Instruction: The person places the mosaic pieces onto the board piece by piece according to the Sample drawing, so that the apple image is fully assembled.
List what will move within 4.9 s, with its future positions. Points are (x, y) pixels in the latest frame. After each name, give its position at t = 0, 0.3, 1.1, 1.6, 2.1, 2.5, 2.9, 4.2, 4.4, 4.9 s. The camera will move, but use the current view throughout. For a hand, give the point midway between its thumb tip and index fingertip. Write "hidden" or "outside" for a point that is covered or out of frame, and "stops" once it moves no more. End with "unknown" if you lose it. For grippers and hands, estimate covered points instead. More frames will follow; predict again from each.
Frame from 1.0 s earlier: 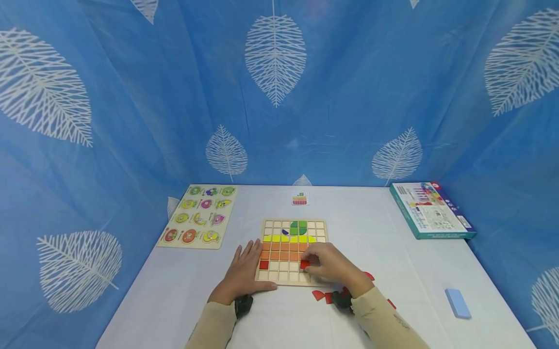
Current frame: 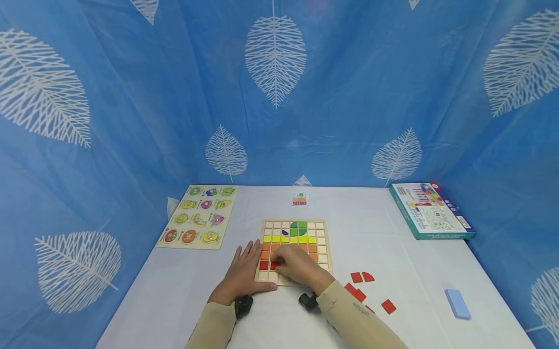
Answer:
red square mosaic tile: (356, 277) (356, 277) (356, 277) (356, 277) (357, 277) (356, 277) (352, 275) (289, 267) (286, 267) (282, 266)
right hand: (274, 267) (274, 268) (290, 261) (335, 260) (355, 281) (356, 279) (354, 277) (292, 270) (287, 270) (284, 270)

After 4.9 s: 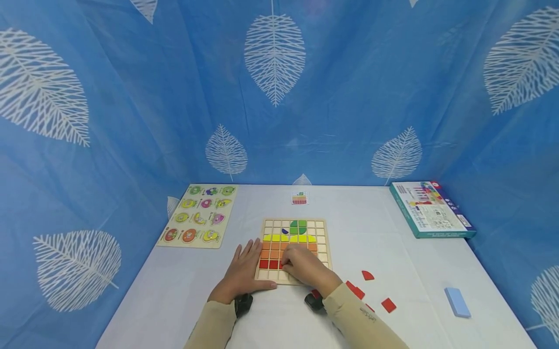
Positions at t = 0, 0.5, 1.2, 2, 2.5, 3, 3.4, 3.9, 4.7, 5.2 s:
red square mosaic tile: (349, 287) (349, 287) (349, 287) (347, 285) (344, 277) (330, 272) (310, 267) (294, 266) stops
right hand: (284, 269) (299, 264) (338, 270) (348, 289) (346, 281) (332, 276) (313, 271) (296, 269) (297, 268) (317, 263)

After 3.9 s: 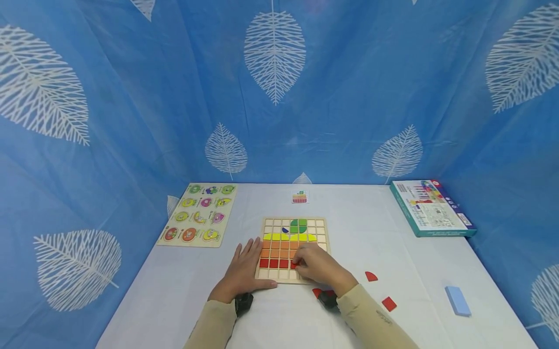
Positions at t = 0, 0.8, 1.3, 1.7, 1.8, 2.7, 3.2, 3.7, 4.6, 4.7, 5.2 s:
red square mosaic tile: (344, 295) (344, 295) (344, 295) (344, 295) (344, 295) (344, 290) (344, 287) (337, 274) (303, 266) stops
right hand: (296, 268) (297, 267) (317, 262) (335, 267) (337, 270) (343, 295) (348, 291) (340, 278) (307, 269) stops

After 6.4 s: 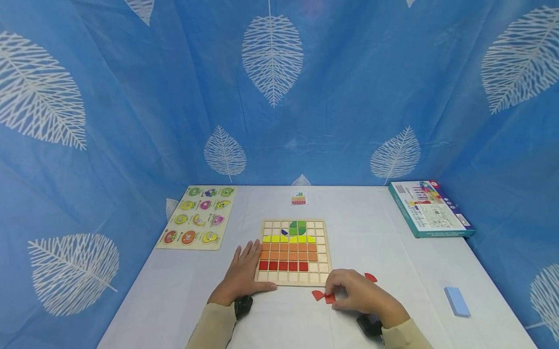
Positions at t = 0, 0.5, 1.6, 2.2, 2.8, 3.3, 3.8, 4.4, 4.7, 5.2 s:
red square mosaic tile: (330, 298) (331, 300) (320, 272) (313, 267) stops
right hand: (332, 304) (333, 305) (322, 277) (316, 272) (314, 272) (315, 277) (316, 295) (314, 300) stops

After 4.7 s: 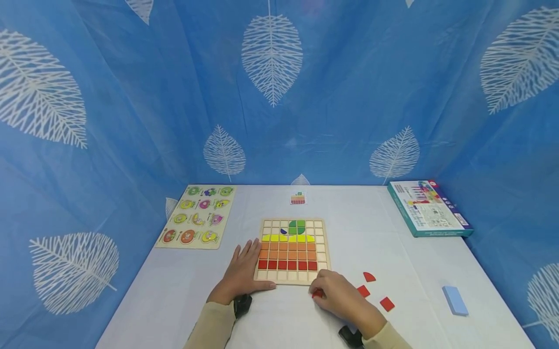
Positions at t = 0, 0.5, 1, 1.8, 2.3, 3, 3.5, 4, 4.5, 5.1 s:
red quarter-circle mosaic tile: (318, 293) (318, 292) (313, 287) (284, 268) (269, 268) (263, 274) stops
right hand: (313, 300) (312, 298) (308, 294) (281, 274) (265, 275) (262, 279) (262, 278) (281, 266) (276, 275) (263, 278)

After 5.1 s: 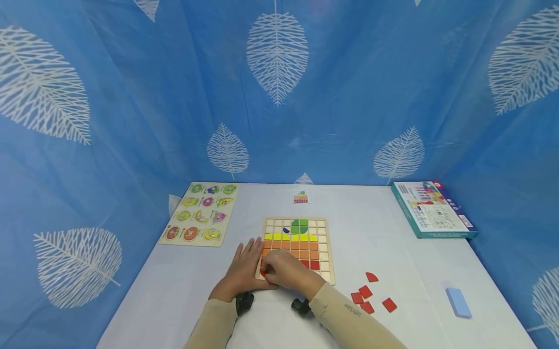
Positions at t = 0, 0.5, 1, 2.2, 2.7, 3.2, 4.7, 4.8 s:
red square mosaic tile: (365, 292) (365, 292) hidden (363, 288) (324, 275) (274, 272) stops
right hand: (265, 277) (274, 273) (322, 267) (364, 293) (324, 279) (276, 275) (328, 276) (338, 280)

